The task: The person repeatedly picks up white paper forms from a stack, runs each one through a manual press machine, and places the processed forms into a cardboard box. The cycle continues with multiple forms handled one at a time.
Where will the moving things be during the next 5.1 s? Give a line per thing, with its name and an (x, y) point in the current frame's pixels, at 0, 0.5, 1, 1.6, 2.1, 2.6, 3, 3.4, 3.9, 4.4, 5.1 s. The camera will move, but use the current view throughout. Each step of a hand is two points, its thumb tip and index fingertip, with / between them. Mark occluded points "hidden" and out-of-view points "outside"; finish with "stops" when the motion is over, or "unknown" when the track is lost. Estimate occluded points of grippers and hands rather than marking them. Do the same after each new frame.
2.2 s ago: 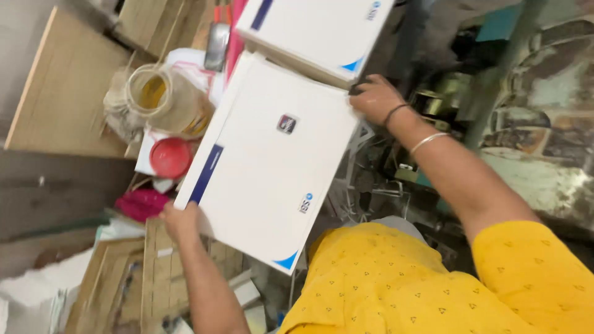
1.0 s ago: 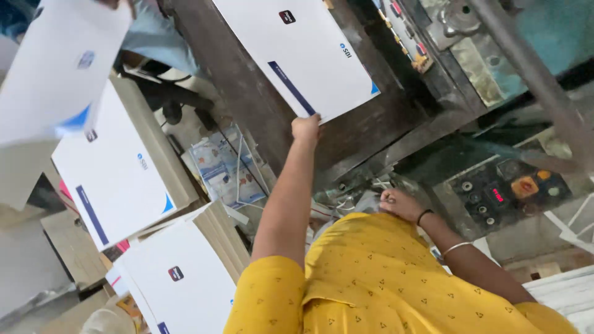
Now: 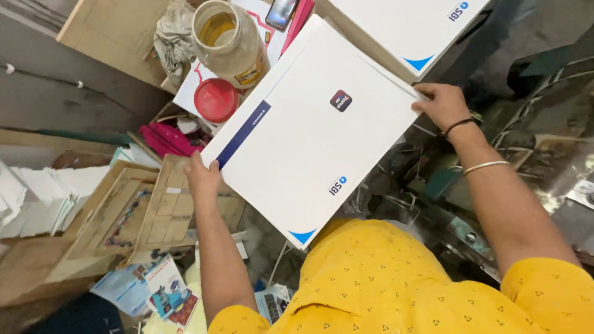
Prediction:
white SBI printed sheet: (311, 133) (322, 147) (429, 149) (429, 149) (429, 149) hidden hidden hidden hidden hidden hidden
white SBI printed sheet: hidden hidden hidden outside (357, 158) (304, 137) (318, 132) (387, 129) (387, 129) (387, 129) hidden
white SBI printed sheet: (408, 26) (408, 26) (408, 26) (408, 26) (408, 26) hidden hidden hidden outside (466, 145) (365, 150)
left hand: (213, 159)/(190, 147) (231, 161)/(217, 150) (531, 195)/(559, 181) (527, 160)/(522, 154) (263, 135)/(259, 130) (220, 148)/(198, 144) (228, 147)/(208, 132) (446, 166)/(457, 143) outside (443, 118)/(438, 101) (209, 163)/(195, 157)
right hand: (413, 106)/(417, 83) (426, 157)/(439, 125) (476, 261)/(475, 265) (492, 273)/(486, 272) (434, 188)/(427, 181) (414, 118)/(402, 87) (423, 176)/(443, 144) (466, 277)/(466, 283) (498, 308)/(494, 311) (498, 241)/(485, 236) (544, 109)/(548, 85)

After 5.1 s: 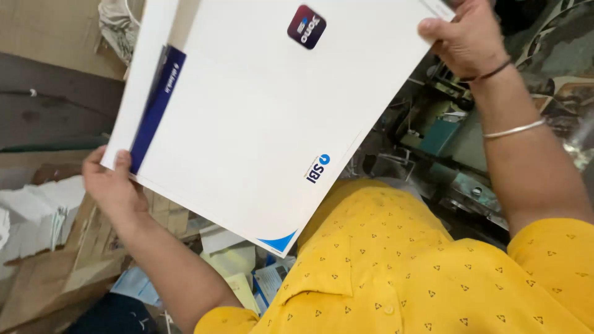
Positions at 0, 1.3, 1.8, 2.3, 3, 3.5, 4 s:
white SBI printed sheet: (269, 102) (302, 112) (302, 112) hidden hidden hidden hidden
white SBI printed sheet: hidden outside (459, 97) (281, 119) (281, 116) (406, 139) (406, 139)
left hand: (123, 148)/(108, 146) outside/(590, 116) (398, 73)/(387, 66) (137, 159)/(115, 155) (189, 149)/(159, 140) outside (514, 102)/(506, 92)
right hand: (419, 25)/outside (458, 203)/(456, 196) (457, 176)/(443, 173) (398, 83)/(398, 64) (395, 125)/(406, 88) (457, 210)/(460, 212) (466, 213)/(463, 216)

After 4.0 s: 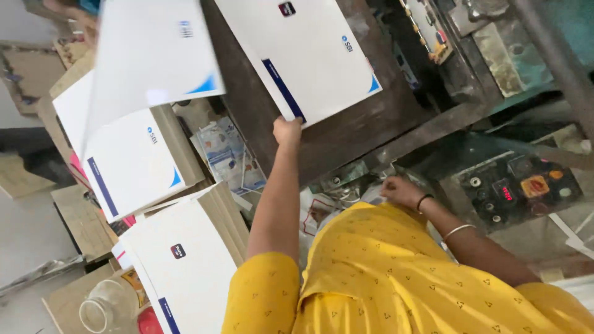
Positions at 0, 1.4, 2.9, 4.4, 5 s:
white SBI printed sheet: (299, 51) (207, 269) (169, 291) hidden hidden
white SBI printed sheet: (153, 56) hidden (223, 193) (204, 264) (204, 264)
white SBI printed sheet: (125, 158) (125, 158) (125, 158) hidden (332, 37)
left hand: (299, 120)/(292, 119) outside (185, 233)/(163, 235) (308, 174)/(289, 155) (330, 107)/(309, 104)
right hand: (378, 192)/(383, 192) (251, 207)/(225, 185) (331, 177)/(329, 183) (360, 208)/(356, 191) (398, 186)/(397, 179)

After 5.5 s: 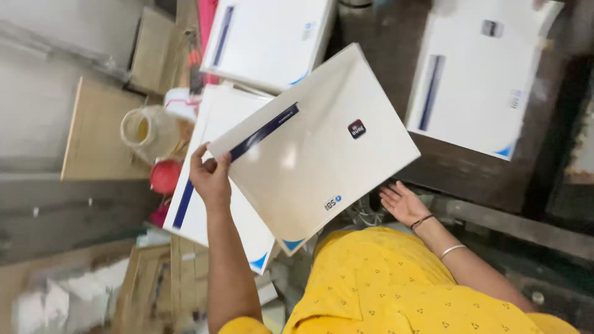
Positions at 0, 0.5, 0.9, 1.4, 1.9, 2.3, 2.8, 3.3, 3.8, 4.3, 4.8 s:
white SBI printed sheet: (314, 150) (232, 190) (234, 189) (252, 161) (252, 161) (252, 161) hidden hidden hidden hidden hidden
white SBI printed sheet: (478, 79) hidden hidden hidden (536, 45) (344, 143) (225, 178) (241, 185) (278, 166) stops
white SBI printed sheet: (265, 39) (265, 39) (265, 39) (265, 39) (265, 39) (265, 39) hidden hidden hidden (568, 47) (374, 140)
left hand: (229, 157)/(214, 147) (168, 238)/(151, 239) (175, 235)/(156, 232) (433, 183)/(436, 162) (477, 116)/(466, 116) (277, 145)/(275, 148) (149, 241)/(125, 242) (181, 234)/(174, 229) (374, 173)/(363, 153) (562, 117)/(519, 105) (313, 136)/(311, 137)
right hand: (399, 185)/(389, 186) (306, 124)/(300, 108) (322, 134)/(313, 116) (451, 260)/(442, 269) (464, 248)/(454, 247) (425, 187)/(411, 190) (333, 127)/(332, 114) (330, 127)/(325, 121) (454, 236)/(459, 231) (471, 255)/(470, 250) (445, 184)/(429, 187)

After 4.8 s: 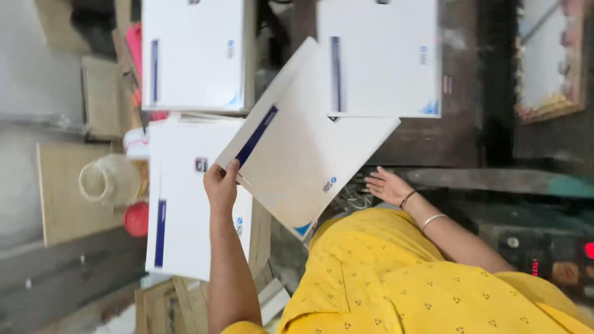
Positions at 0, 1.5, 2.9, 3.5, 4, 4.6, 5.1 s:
white SBI printed sheet: (297, 148) (233, 189) hidden hidden hidden hidden hidden
white SBI printed sheet: (381, 54) hidden (117, 273) (171, 233) (366, 215) stops
white SBI printed sheet: (195, 51) (195, 51) (195, 51) hidden hidden (469, 28) (267, 205)
left hand: (229, 163)/(230, 163) (204, 211)/(182, 205) (109, 306)/(94, 310) (165, 262)/(158, 259) (352, 184)/(339, 162) (423, 100)/(415, 100) (178, 223)/(182, 223)
right hand: (381, 169)/(370, 175) (355, 160)/(358, 143) (276, 157)/(274, 146) (274, 133)/(276, 133) (403, 220)/(404, 209) (444, 207)/(441, 205) (364, 186)/(357, 183)

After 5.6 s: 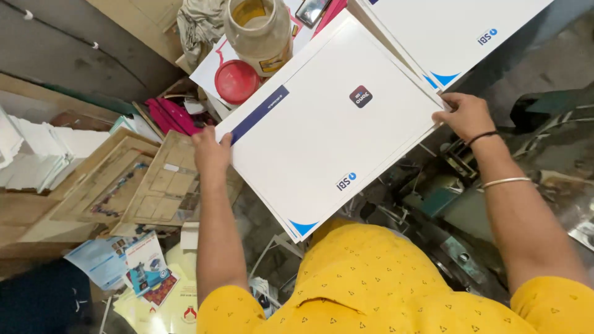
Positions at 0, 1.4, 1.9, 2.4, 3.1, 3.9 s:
white SBI printed sheet: (329, 125) (380, 137) (380, 137) hidden hidden hidden
white SBI printed sheet: hidden outside (428, 177) (321, 137) (321, 144) (413, 131)
white SBI printed sheet: (450, 32) (450, 32) (450, 32) hidden hidden outside
left hand: (226, 135)/(209, 127) outside/(585, 217) (384, 150)/(381, 142) (209, 160)/(190, 144) (231, 150)/(210, 141) outside
right hand: (434, 116)/(439, 96) (472, 296)/(468, 296) (456, 241)/(444, 235) (439, 126)/(442, 112) (432, 187)/(452, 168) (476, 309)/(472, 312)

